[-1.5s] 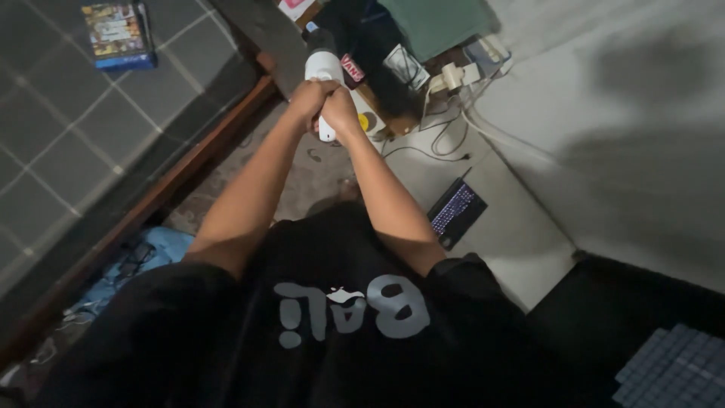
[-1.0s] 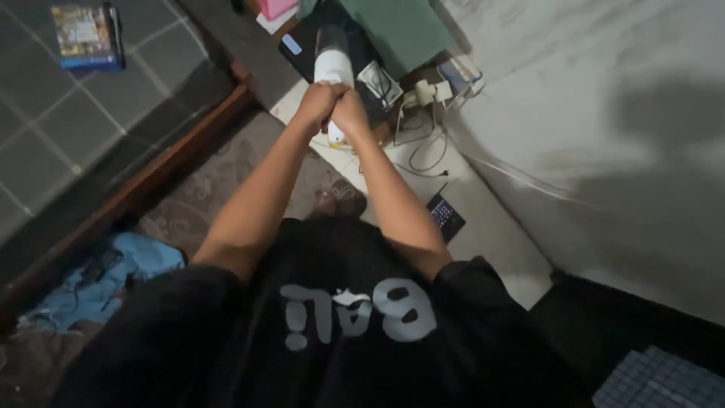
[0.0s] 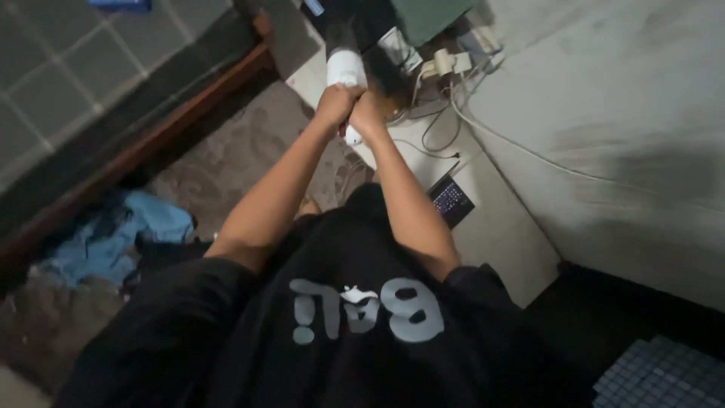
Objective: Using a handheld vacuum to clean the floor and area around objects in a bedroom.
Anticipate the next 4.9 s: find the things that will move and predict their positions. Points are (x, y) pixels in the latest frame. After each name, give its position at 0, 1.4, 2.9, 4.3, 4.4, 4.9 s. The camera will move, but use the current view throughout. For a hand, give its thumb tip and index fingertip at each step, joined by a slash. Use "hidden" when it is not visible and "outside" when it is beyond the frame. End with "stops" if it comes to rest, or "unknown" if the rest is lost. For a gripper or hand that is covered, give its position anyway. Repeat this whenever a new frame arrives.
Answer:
white handheld vacuum: (346, 70) outside outside outside outside (501, 16)
left hand: (360, 88)/(358, 105) outside/(487, 15) outside outside/(534, 11) outside/(530, 18) (510, 24)/(508, 40)
right hand: (339, 85)/(341, 102) outside/(474, 8) outside outside/(519, 12) (528, 4)/(519, 15) (501, 33)/(494, 42)

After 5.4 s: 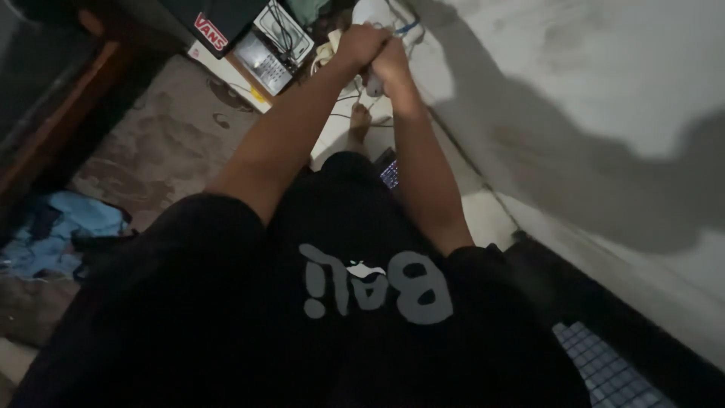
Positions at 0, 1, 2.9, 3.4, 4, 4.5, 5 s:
white handheld vacuum: (373, 17) (357, 9) hidden hidden hidden (370, 1) (368, 9)
left hand: (383, 42)/(385, 37) (364, 25)/(370, 34) unknown
right hand: (365, 38)/(361, 45) (344, 16)/(348, 30) outside unknown

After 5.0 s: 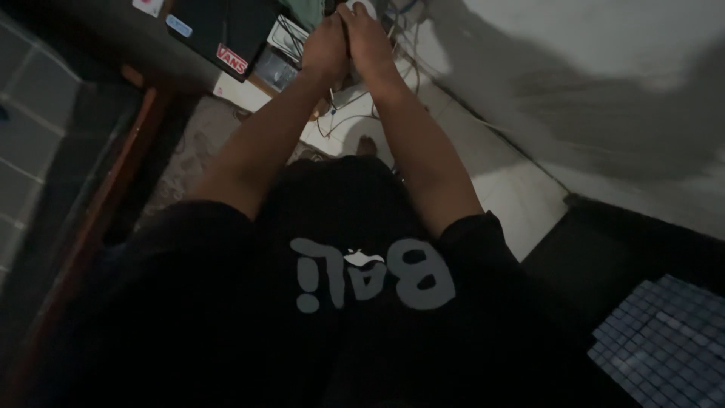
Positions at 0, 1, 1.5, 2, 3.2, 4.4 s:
white handheld vacuum: (360, 9) (366, 10) (373, 10) (379, 11) (328, 13) (352, 23)
left hand: (346, 43)/(338, 22) (349, 44)/(344, 23) (352, 33)/(350, 19) (359, 44)/(357, 31) (333, 45)/(326, 27) (363, 60)/(351, 41)
right hand: (348, 25)/(340, 4) (354, 26)/(347, 10) (362, 23)/(355, 4) (364, 28)/(358, 8) (332, 19)/(327, 13) (360, 35)/(350, 22)

